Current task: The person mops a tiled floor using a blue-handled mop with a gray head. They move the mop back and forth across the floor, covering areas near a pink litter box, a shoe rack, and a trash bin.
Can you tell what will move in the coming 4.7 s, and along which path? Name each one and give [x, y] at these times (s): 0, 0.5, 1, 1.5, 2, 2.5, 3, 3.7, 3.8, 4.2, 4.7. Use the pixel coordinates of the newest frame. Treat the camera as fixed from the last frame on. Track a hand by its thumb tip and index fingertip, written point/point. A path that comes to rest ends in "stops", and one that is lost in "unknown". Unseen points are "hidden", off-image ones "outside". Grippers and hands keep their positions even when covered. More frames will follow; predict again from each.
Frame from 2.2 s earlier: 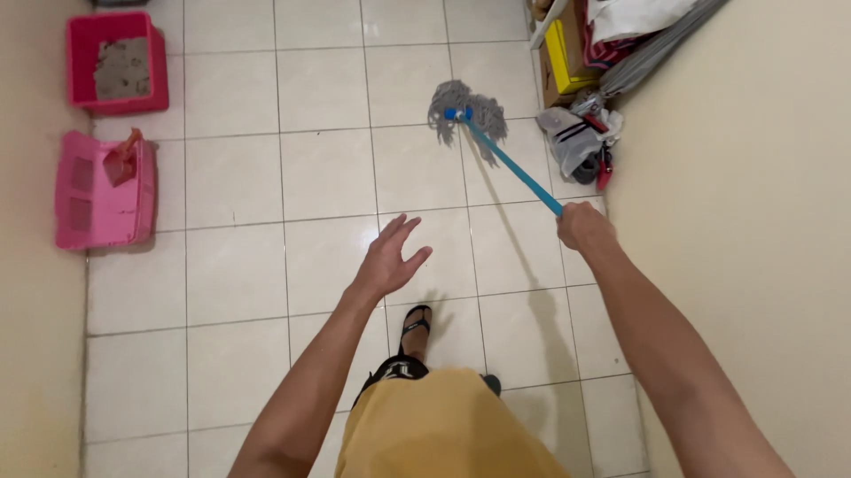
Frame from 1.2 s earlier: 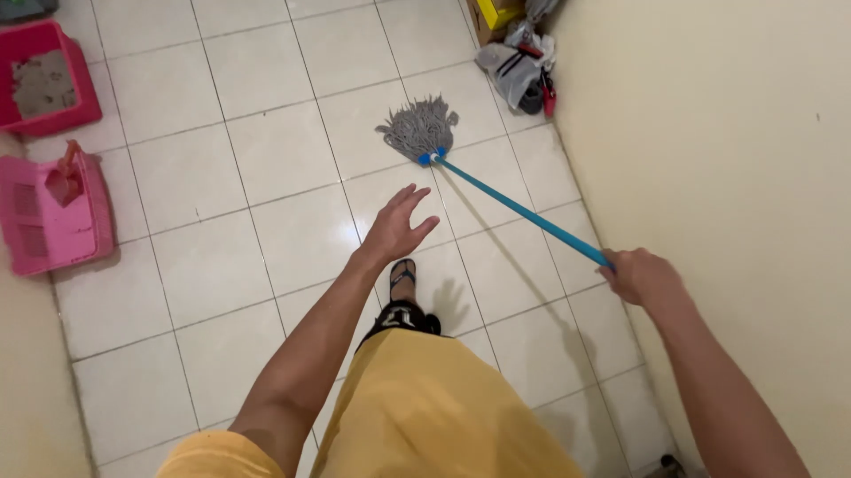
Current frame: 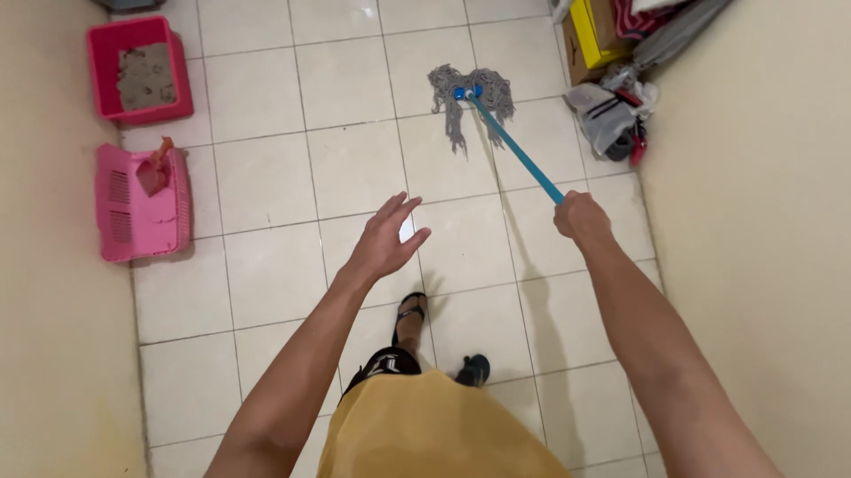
blue-handled mop with gray string head: [508, 141] [514, 195] [572, 325] [556, 305] [470, 191] [446, 181] [493, 294] [481, 274] [466, 249] [400, 165] [397, 223]
left hand: [426, 232]/[419, 199] [442, 250]/[437, 217] [491, 335]/[491, 297] [460, 322]/[457, 284] [360, 275]/[355, 240] [327, 263]/[321, 229] [416, 320]/[416, 283] [358, 289]/[358, 254] [338, 276]/[337, 240] [275, 250]/[270, 215] [289, 294]/[282, 257]
right hand: [563, 206]/[574, 209] [570, 270]/[586, 276] [665, 421]/[673, 414] [651, 393]/[657, 390] [525, 265]/[539, 269] [488, 257]/[510, 261] [570, 391]/[580, 377] [580, 341]/[591, 345] [555, 311]/[565, 315] [455, 228]/[469, 228] [457, 293]/[475, 291]

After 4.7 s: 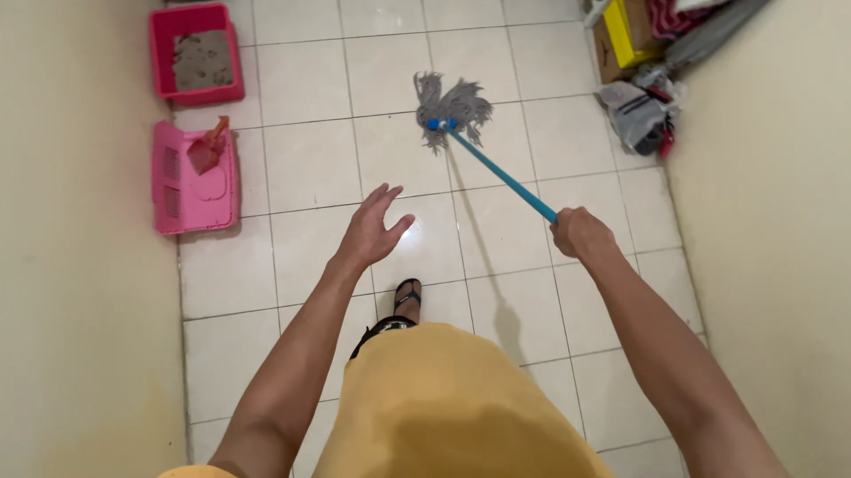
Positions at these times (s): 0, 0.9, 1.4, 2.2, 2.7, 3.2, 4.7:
blue-handled mop with gray string head: [495, 169] [551, 270] [445, 159] [465, 222] [519, 285] [428, 199] [435, 338]
left hand: [411, 220]/[400, 189] [458, 276]/[453, 244] [363, 222]/[358, 192] [392, 263]/[386, 229] [420, 298]/[414, 263] [342, 243]/[335, 209] [319, 353]/[320, 312]
right hand: [554, 231]/[567, 232] [655, 331]/[655, 321] [510, 217]/[518, 215] [539, 295]/[545, 280] [635, 346]/[638, 332] [508, 254]/[512, 247] [529, 418]/[546, 432]

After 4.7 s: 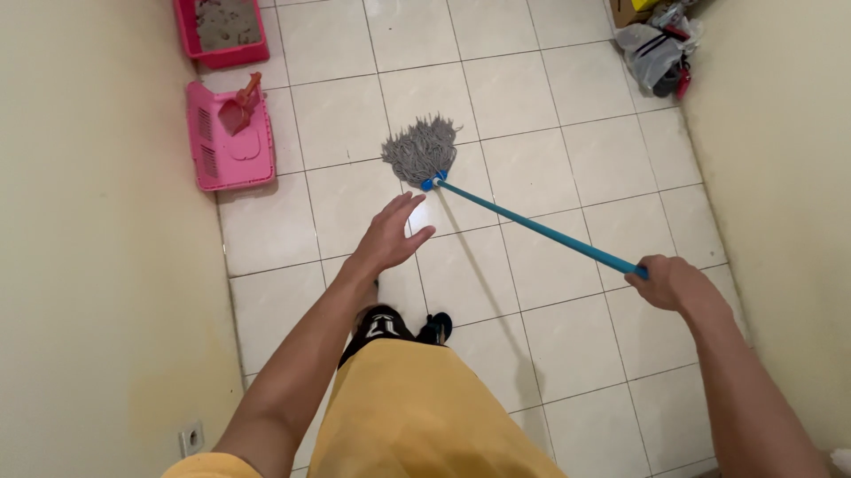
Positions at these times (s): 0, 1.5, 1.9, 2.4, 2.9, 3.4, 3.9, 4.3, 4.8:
blue-handled mop with gray string head: [525, 222] [361, 140] [421, 239] [379, 204] [283, 99] [273, 142] [314, 245] [286, 222] [245, 145]
left hand: [430, 229]/[422, 197] [277, 188]/[274, 162] [329, 251]/[326, 219] [278, 253]/[272, 222] [189, 220]/[182, 194] [192, 215]/[184, 188] [254, 282]/[244, 250] [223, 271]/[214, 240] [141, 257]/[133, 229]
right hand: [629, 275]/[644, 288] [423, 204]/[443, 207] [506, 300]/[518, 281] [467, 248]/[480, 255] [338, 151]/[355, 152] [333, 199]/[353, 199] [403, 293]/[415, 281] [365, 271]/[380, 266] [311, 196]/[327, 197]

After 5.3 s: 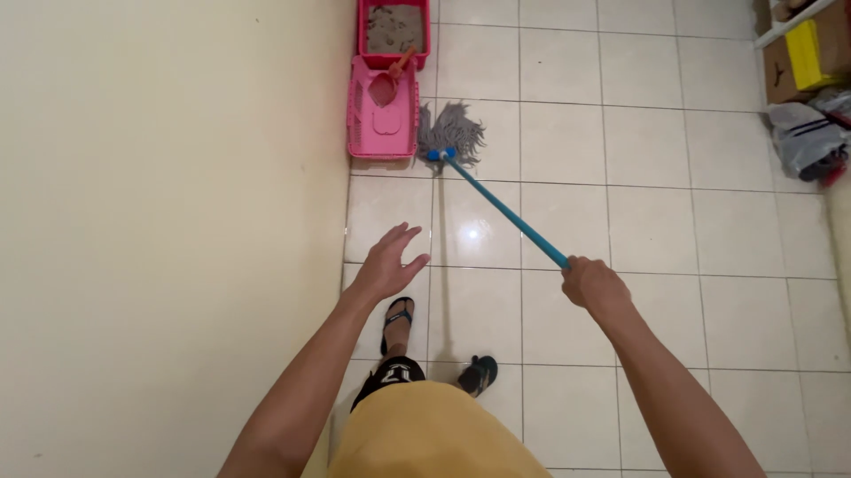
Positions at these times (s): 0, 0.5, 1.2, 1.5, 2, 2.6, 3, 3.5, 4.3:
blue-handled mop with gray string head: [499, 204] [553, 239] [494, 63] [484, 32] [526, 89] [539, 65] outside outside outside
left hand: [427, 258]/[419, 229] [486, 288]/[479, 257] [418, 135]/[408, 113] [395, 124]/[385, 106] [443, 116]/[440, 93] [461, 70]/[455, 53] [516, 47]/[508, 29] [646, 44]/[645, 27] [603, 32]/[617, 26]
right hand: [570, 279]/[575, 277] [630, 313]/[631, 302] [537, 126]/[541, 130] [519, 95]/[525, 101] [593, 158]/[599, 151] [609, 123]/[607, 122] [595, 39]/[592, 48] [703, 9]/[702, 31] [637, 0]/[645, 16]

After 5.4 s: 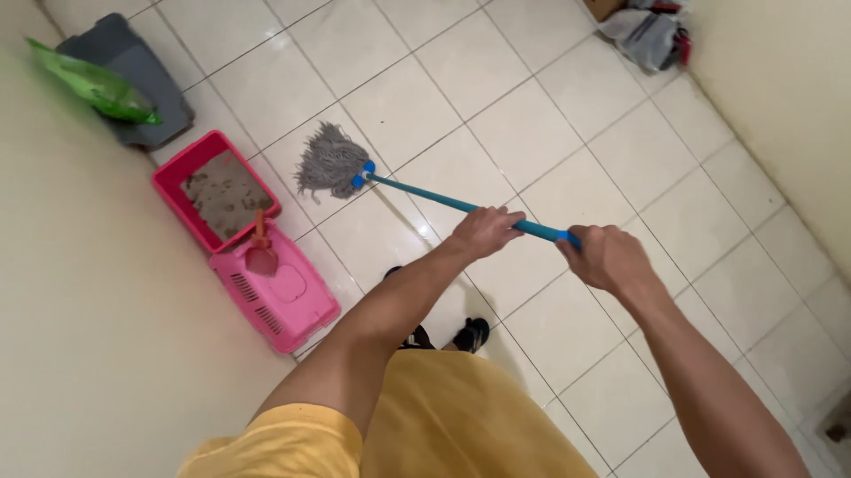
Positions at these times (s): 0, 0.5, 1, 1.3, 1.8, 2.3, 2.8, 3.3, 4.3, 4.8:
blue-handled mop with gray string head: [449, 202] [526, 239] [460, 184] [394, 143] [348, 135] [462, 188] [537, 219] [465, 138] [398, 74] [498, 160]
left hand: [523, 232]/[527, 221] [605, 275]/[598, 268] [530, 215]/[539, 199] [457, 175]/[464, 160] [404, 180]/[409, 165] [530, 221]/[538, 207] [606, 258]/[603, 252] [520, 183]/[529, 169] [453, 126]/[459, 112] [564, 205]/[574, 193]
right hand: [565, 247]/[571, 247] [660, 292]/[688, 310] [570, 221]/[588, 225] [483, 181]/[499, 180] [423, 185]/[438, 182] [574, 235]/[582, 238] [667, 272]/[681, 294] [558, 190]/[569, 196] [483, 121]/[496, 127] [620, 211]/[626, 222]

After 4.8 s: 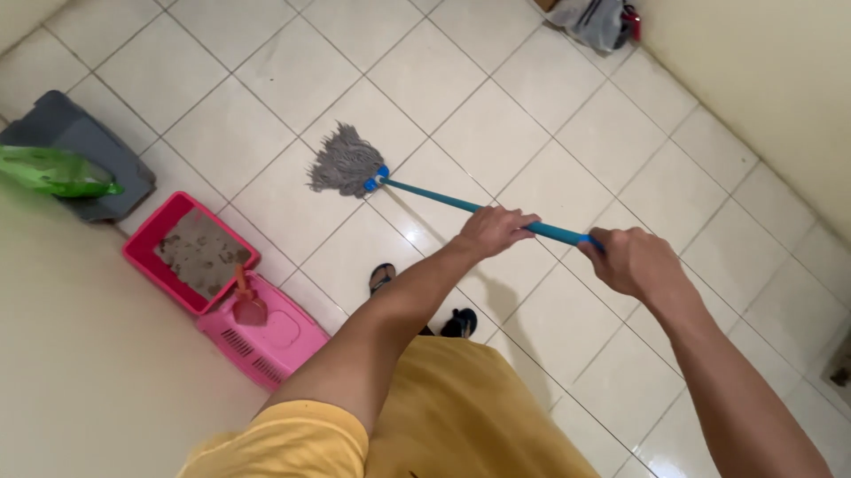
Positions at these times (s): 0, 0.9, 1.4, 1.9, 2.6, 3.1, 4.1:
blue-handled mop with gray string head: [460, 203] [439, 157] [350, 99] [413, 123] [563, 172] [499, 110] [413, 51]
left hand: [533, 235]/[541, 220] [507, 192]/[515, 178] [406, 149]/[410, 134] [477, 165]/[480, 150] [633, 209]/[625, 204] [565, 148]/[558, 141] [465, 96]/[467, 84]
right hand: [585, 248]/[594, 253] [551, 208]/[565, 207] [429, 151]/[441, 149] [516, 166]/[526, 168] [704, 210]/[713, 222] [622, 139]/[639, 152] [508, 78]/[520, 82]

